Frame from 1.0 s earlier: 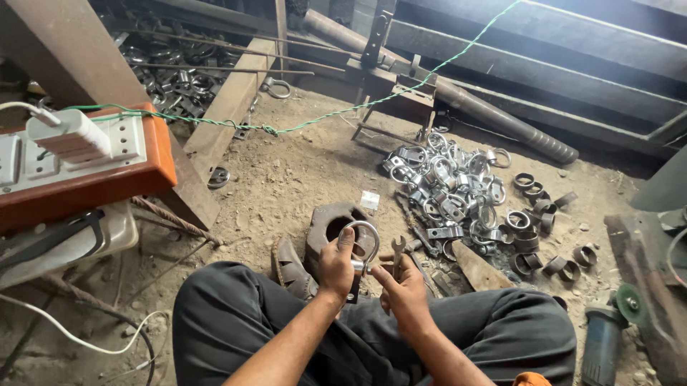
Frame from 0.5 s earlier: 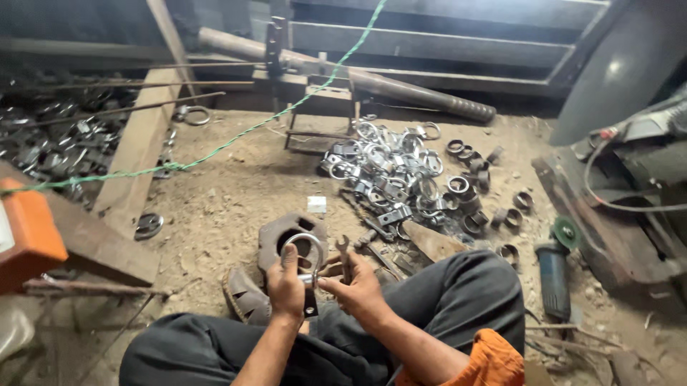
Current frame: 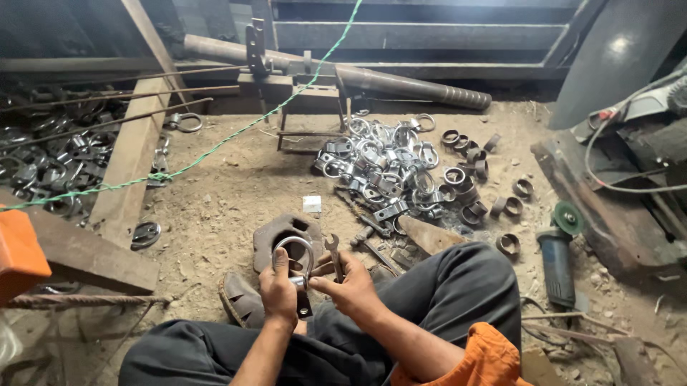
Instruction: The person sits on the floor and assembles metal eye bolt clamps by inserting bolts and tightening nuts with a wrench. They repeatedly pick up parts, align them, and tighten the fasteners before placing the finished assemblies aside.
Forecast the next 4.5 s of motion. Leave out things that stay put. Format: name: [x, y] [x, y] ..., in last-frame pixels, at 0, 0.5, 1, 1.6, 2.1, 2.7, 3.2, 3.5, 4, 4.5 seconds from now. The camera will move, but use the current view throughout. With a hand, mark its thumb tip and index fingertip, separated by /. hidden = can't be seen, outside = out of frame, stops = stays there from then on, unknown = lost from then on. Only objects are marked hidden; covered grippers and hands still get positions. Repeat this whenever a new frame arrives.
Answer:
shiny metal eye ring clamp: [297, 273] [298, 272] [297, 274] [296, 271] [296, 274] [298, 276] [299, 268] [299, 270] [298, 268] [281, 269]
left hand: [277, 250]/[295, 261] [276, 250]/[295, 263] [273, 252]/[294, 265] [264, 252]/[296, 263] [263, 257]/[292, 263] [266, 255]/[296, 266] [268, 252]/[294, 257] [268, 251]/[296, 258] [266, 250]/[294, 259] [246, 256]/[276, 263]
right hand: [314, 281]/[320, 267] [314, 275]/[318, 271] [312, 278]/[314, 275] [317, 274]/[317, 279] [311, 285]/[312, 284] [313, 279]/[316, 275] [309, 281]/[311, 271] [309, 282]/[311, 278] [305, 288]/[308, 268] [326, 269]/[332, 259]

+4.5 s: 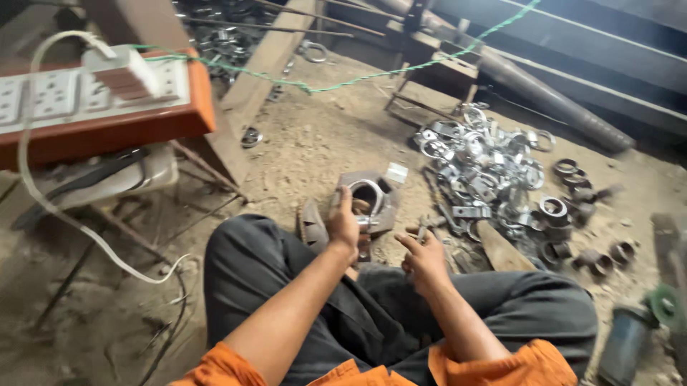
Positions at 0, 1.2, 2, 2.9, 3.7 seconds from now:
shiny metal eye ring clamp: [365, 214] [377, 218] [374, 214] [373, 211] [385, 212]
open-end steel wrench: [420, 240] [416, 214] [418, 216] [428, 227] [409, 224]
left hand: [341, 189]/[362, 208] [382, 205]/[368, 216] [366, 190]/[377, 206] [371, 181]/[381, 194] [383, 195]/[388, 205]
right hand: [400, 235]/[406, 229] [424, 220]/[423, 208] [415, 224]/[414, 211] [428, 247]/[424, 244] [392, 235]/[396, 235]

